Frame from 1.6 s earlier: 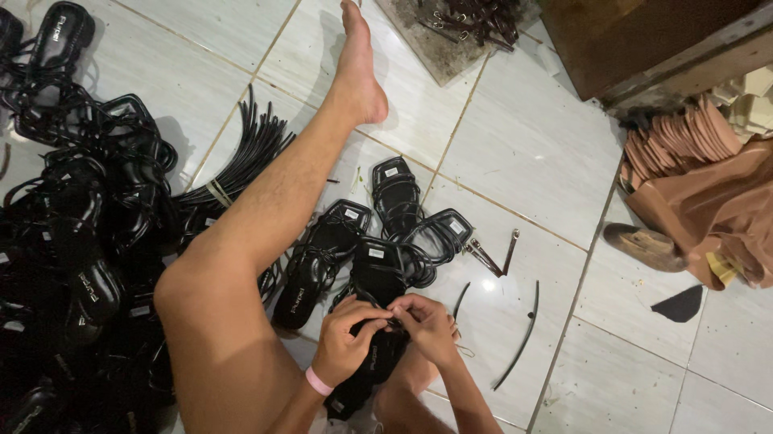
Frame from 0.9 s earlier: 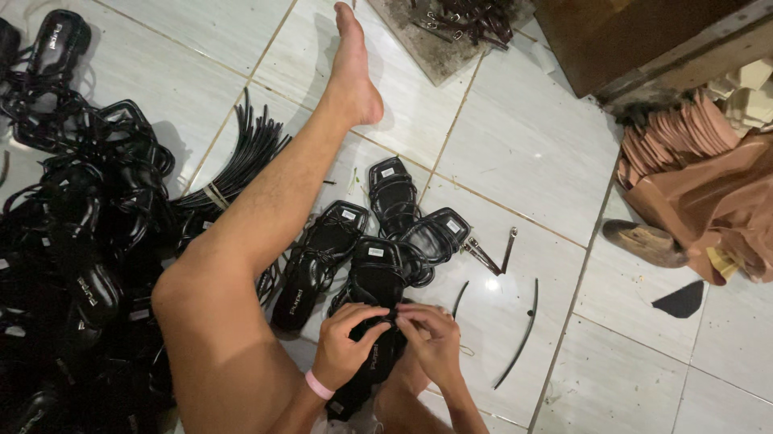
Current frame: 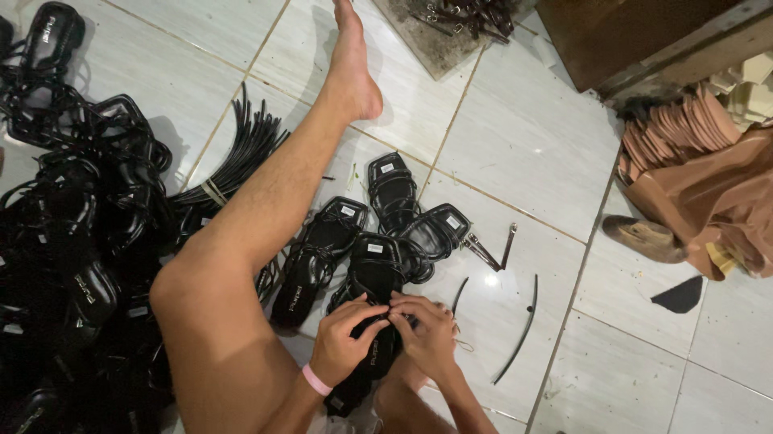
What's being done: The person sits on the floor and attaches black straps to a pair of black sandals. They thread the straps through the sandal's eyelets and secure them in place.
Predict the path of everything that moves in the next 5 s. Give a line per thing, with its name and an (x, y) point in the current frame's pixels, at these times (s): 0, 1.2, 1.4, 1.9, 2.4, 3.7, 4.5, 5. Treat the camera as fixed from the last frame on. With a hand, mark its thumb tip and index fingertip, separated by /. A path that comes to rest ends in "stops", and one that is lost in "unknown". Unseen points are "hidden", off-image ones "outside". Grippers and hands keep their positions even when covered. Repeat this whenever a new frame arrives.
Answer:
thin black strap: (527, 332) (527, 332) (527, 332) (527, 332) (525, 324) (408, 319) (483, 310) (491, 265)
left hand: (384, 321)/(383, 305) (368, 320)/(365, 278) (364, 316)/(358, 272) (339, 292)/(337, 271) (386, 322)/(388, 290) (380, 317)/(382, 311) (373, 272)/(373, 249) (355, 278)/(369, 259)
right hand: (392, 316)/(393, 310) (409, 314)/(406, 299) (411, 320)/(408, 302) (505, 300)/(529, 295) (525, 316)/(524, 310) (394, 319)/(392, 318) (498, 302)/(483, 302) (485, 282)/(482, 270)

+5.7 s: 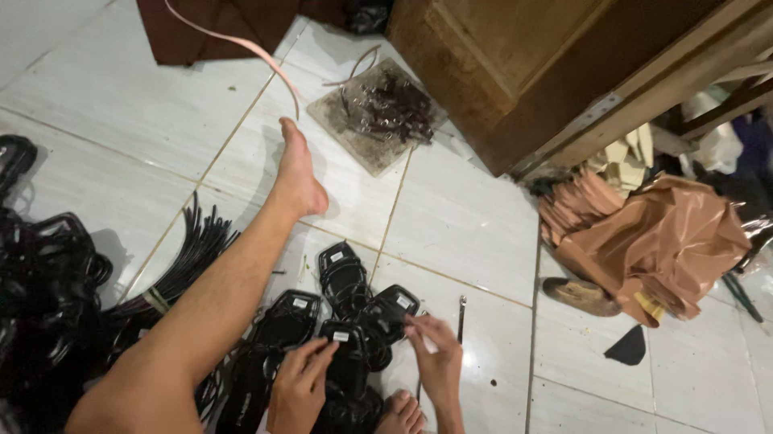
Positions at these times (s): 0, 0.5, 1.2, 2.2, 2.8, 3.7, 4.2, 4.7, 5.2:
black strappy sandal: (342, 398) (336, 412) (339, 414) (342, 409) (350, 412) (344, 415) (344, 417) (344, 415) (332, 402)
thin black strap: (408, 323) (396, 330) (375, 340) (348, 346) (359, 350) (370, 399) (381, 401) (368, 408) (372, 384)
left hand: (324, 363)/(334, 340) (330, 386)/(337, 374) (340, 386)/(337, 372) (340, 376)/(343, 365) (350, 367)/(354, 365) (351, 366)/(349, 361) (348, 377)/(339, 375) (345, 361)/(334, 360) (330, 346)/(321, 349)
right hand: (408, 329)/(408, 319) (408, 331)/(399, 315) (367, 350)/(364, 343) (347, 332)/(346, 327) (386, 341)/(363, 347) outside outside/(396, 432) outside (395, 432)/(395, 410)

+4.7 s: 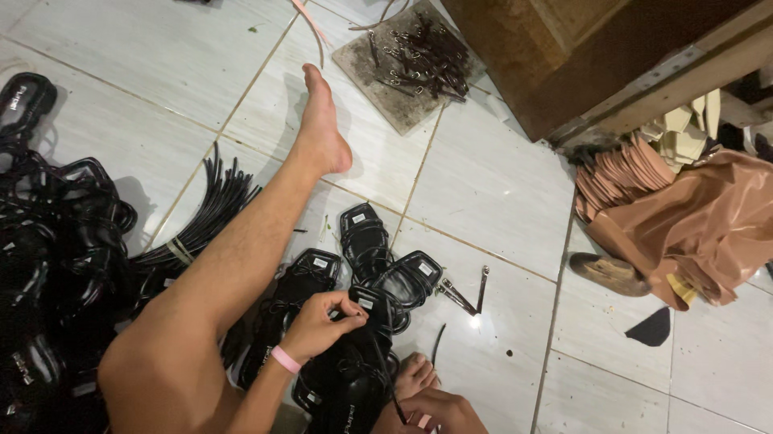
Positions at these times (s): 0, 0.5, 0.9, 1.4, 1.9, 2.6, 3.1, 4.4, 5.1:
black strappy sandal: (360, 370) (349, 358) (355, 362) (356, 363) (341, 364) (353, 362) (342, 364) (338, 373) (354, 361)
thin black strap: (383, 365) (388, 344) (403, 334) (395, 334) (352, 331) (358, 305) (337, 327) (330, 309) (350, 307)
left hand: (362, 320)/(351, 318) (348, 305)/(339, 307) (350, 300)/(349, 296) (347, 313)/(344, 312) (341, 298)/(336, 300) (337, 315)/(334, 308) (338, 304)/(330, 307) (341, 304)/(332, 307) (339, 303)/(341, 302)
right hand: (404, 425)/(403, 409) (409, 390)/(410, 370) (419, 373)/(421, 361) (407, 364)/(408, 352) (359, 353)/(363, 349) (371, 318)/(375, 308) (351, 344)/(351, 343) (328, 322)/(328, 323) (362, 314)/(365, 310)

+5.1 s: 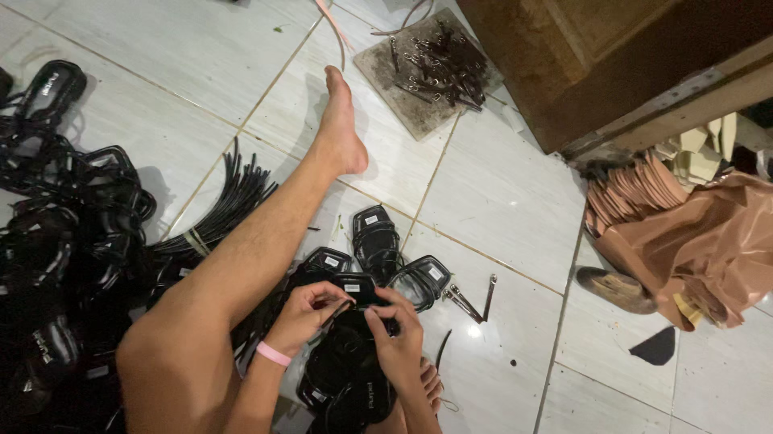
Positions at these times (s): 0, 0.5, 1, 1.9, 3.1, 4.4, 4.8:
thin black strap: (356, 307) (384, 328) (381, 307) (355, 310) (361, 310) (388, 323) (384, 322)
left hand: (345, 303)/(347, 302) (348, 305)/(348, 303) (347, 298)/(350, 298) (346, 299)/(349, 298) (354, 314)/(359, 292) (377, 318)/(381, 304) (371, 311)/(373, 298)
right hand: (368, 315)/(371, 311) (424, 353)/(418, 363) (408, 335)/(421, 314) (378, 329)/(365, 315) (381, 327)/(367, 316) (410, 344)/(400, 334) (403, 340)/(391, 332)

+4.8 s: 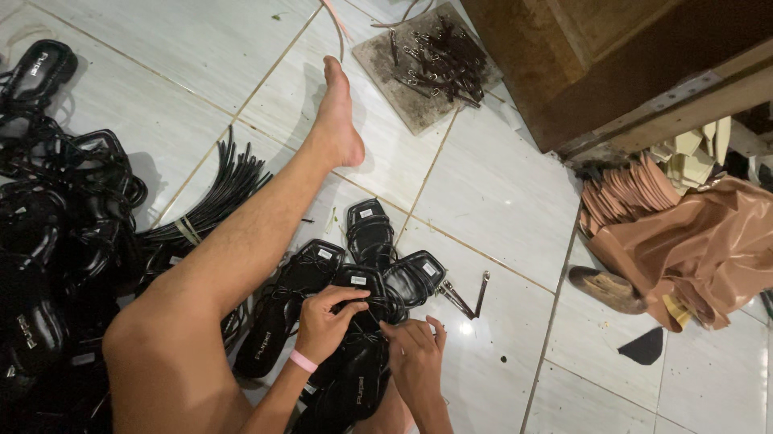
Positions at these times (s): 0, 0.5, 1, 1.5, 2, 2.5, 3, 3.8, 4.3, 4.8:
thin black strap: (376, 316) (390, 319) (390, 304) (382, 306) (375, 305) (370, 302) (359, 298) (359, 299) (358, 301) (351, 303)
left hand: (364, 305)/(366, 292) (362, 306)/(366, 291) (360, 304)/(364, 292) (361, 304)/(364, 292) (365, 308)/(367, 293) (364, 310)/(366, 293) (343, 294)/(350, 281) (319, 323)/(344, 304) (350, 322)/(356, 315) (337, 315)/(341, 308)
right hand: (395, 334)/(383, 326) (429, 334)/(435, 324) (417, 298)/(426, 288) (403, 319)/(398, 302) (389, 316)/(384, 304) (377, 307)/(374, 296) (358, 306)/(364, 290) (366, 303)/(368, 290) (360, 311)/(361, 291) (358, 311)/(362, 294)

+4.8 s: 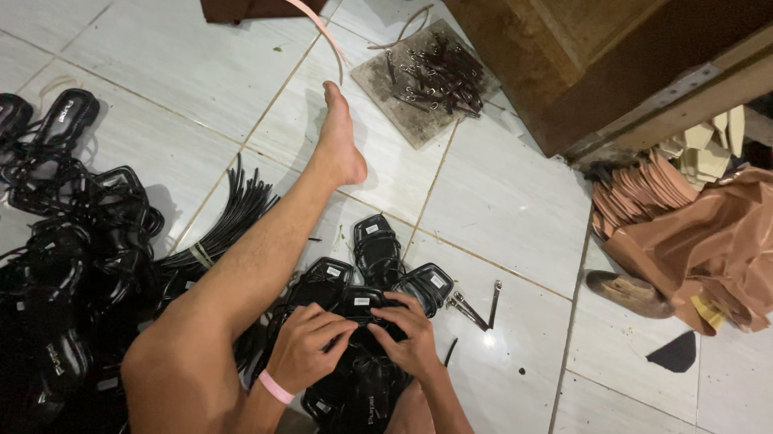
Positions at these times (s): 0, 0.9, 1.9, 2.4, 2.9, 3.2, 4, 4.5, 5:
left hand: (349, 331)/(352, 325) (355, 334)/(356, 319) (353, 334)/(368, 310) (349, 329)/(376, 321) (362, 328)/(358, 305) (362, 328)/(365, 310) (367, 332)/(368, 320) (363, 334)/(368, 317) (367, 334)/(360, 299)
right hand: (371, 327)/(374, 310) (372, 338)/(373, 311) (388, 326)/(383, 312) (383, 328)/(374, 312) (379, 321)/(375, 312) (378, 319)/(375, 311) stops

